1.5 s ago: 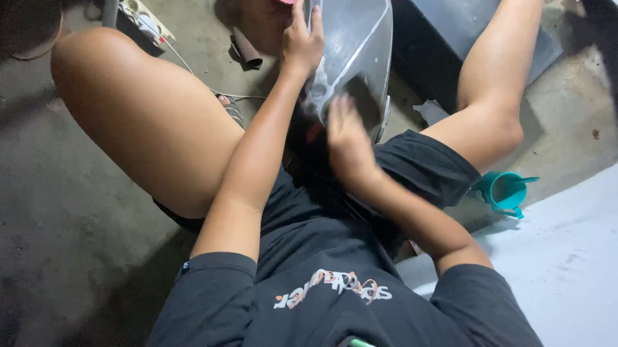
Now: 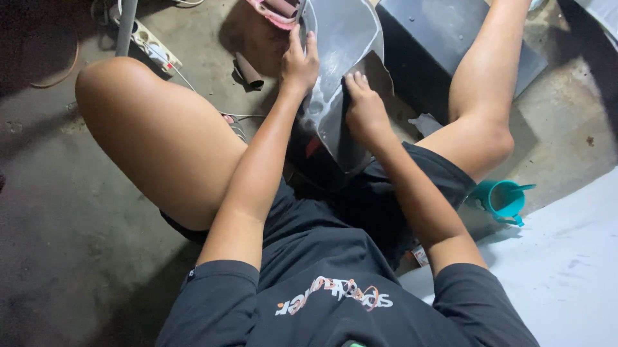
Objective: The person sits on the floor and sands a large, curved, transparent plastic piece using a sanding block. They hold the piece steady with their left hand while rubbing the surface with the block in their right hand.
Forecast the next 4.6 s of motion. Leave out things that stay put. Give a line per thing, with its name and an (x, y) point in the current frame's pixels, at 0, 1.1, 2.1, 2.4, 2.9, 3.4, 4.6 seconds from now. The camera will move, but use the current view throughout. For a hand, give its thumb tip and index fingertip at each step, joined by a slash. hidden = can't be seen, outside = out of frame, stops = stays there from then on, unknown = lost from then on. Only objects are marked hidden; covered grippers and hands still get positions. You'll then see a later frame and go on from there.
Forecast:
dark brown sandpaper sheet: (365, 89) (343, 127) (338, 134) (339, 127) (343, 130) stops
left hand: (311, 37)/(298, 24) (311, 36)/(298, 25) (295, 32)/(297, 25) (299, 43)/(279, 30) (305, 59)/(299, 48) stops
right hand: (355, 104)/(349, 76) (324, 86)/(343, 90) (315, 77)/(320, 91) (322, 71)/(325, 81) (326, 74)/(328, 84) (324, 86)/(326, 91) (321, 93)/(322, 98)

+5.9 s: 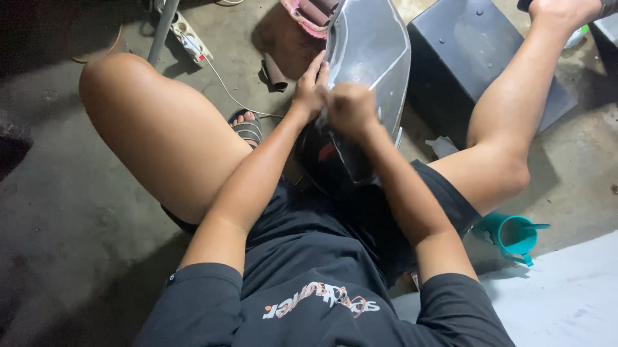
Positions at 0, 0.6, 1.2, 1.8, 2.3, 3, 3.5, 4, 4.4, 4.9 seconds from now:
dark brown sandpaper sheet: (353, 143) (355, 136) (350, 144) (351, 145) (354, 136) (354, 131) (332, 159) (350, 139) (335, 163) (356, 133)
right hand: (327, 95)/(335, 106) (338, 77)/(346, 93) (331, 109)/(336, 113) (329, 106)/(334, 112) (337, 83)/(350, 97) (339, 68)/(344, 85) (298, 127)/(310, 132) (327, 86)/(336, 100) (305, 131)/(299, 130) (339, 72)/(341, 82)

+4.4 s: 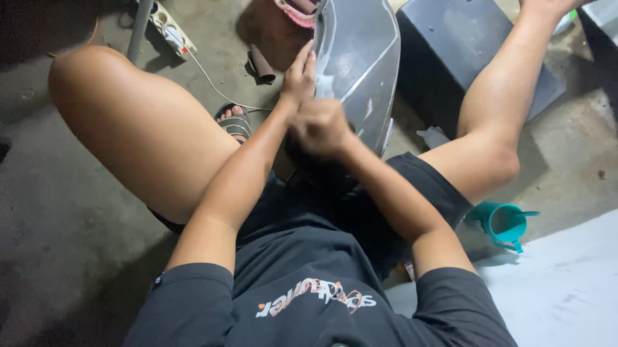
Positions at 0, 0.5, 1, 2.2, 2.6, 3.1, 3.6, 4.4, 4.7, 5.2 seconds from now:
dark brown sandpaper sheet: (328, 156) (349, 124) (343, 136) (433, 92) (421, 89) (363, 110) (352, 120) (356, 104) (360, 113) (374, 113)
right hand: (297, 124)/(290, 123) (330, 62)/(332, 71) (321, 95)/(310, 99) (462, 44)/(453, 71) (483, 41)/(445, 61) (365, 50)/(368, 75) (325, 67)/(351, 79) (340, 108)/(343, 91) (357, 98)/(355, 79) (364, 116)/(363, 88)

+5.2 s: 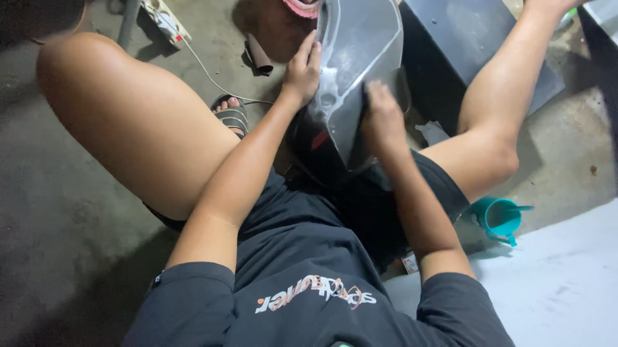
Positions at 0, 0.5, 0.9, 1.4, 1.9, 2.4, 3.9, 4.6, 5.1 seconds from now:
dark brown sandpaper sheet: (380, 108) (373, 108) (385, 101) (375, 108) (380, 104) (383, 93) (397, 79) (376, 92) (365, 108)
right hand: (371, 111)/(370, 82) (360, 123)/(360, 92) (378, 98)/(375, 83) (364, 114)/(369, 89) (368, 111)/(372, 86) (375, 109)/(372, 75) (386, 88)/(383, 66) (365, 111)/(361, 90) (351, 132)/(345, 110)

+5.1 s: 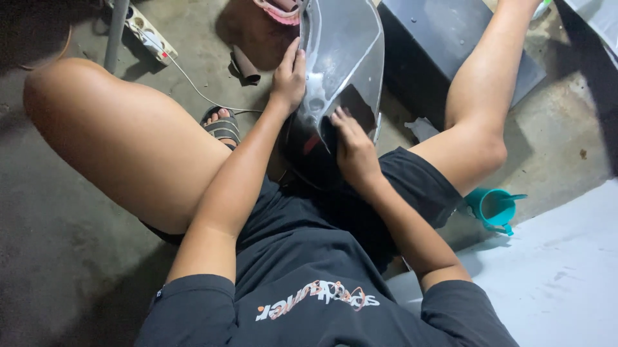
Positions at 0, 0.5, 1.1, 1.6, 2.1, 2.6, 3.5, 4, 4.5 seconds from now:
dark brown sandpaper sheet: (351, 113) (355, 111) (345, 122) (361, 112) (342, 129) (347, 123) (343, 128) (355, 124) (350, 138)
right hand: (339, 137)/(333, 116) (348, 133)/(337, 111) (337, 145)/(326, 122) (355, 131)/(345, 107) (335, 155)/(322, 131) (340, 150)/(328, 125) (335, 156)/(321, 131) (344, 149)/(335, 123) (337, 165)/(328, 139)

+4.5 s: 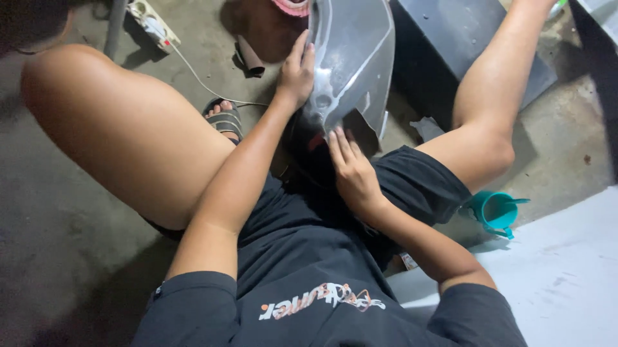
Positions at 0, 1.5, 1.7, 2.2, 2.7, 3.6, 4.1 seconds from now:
dark brown sandpaper sheet: (355, 135) (350, 127) (353, 124) (353, 133) (351, 111) (352, 113) (350, 134)
right hand: (341, 162)/(333, 135) (309, 163)/(330, 121) (312, 161)/(335, 119) (311, 169)/(334, 128) (313, 150)/(331, 112) (312, 154)/(331, 114) (310, 175)/(330, 134)

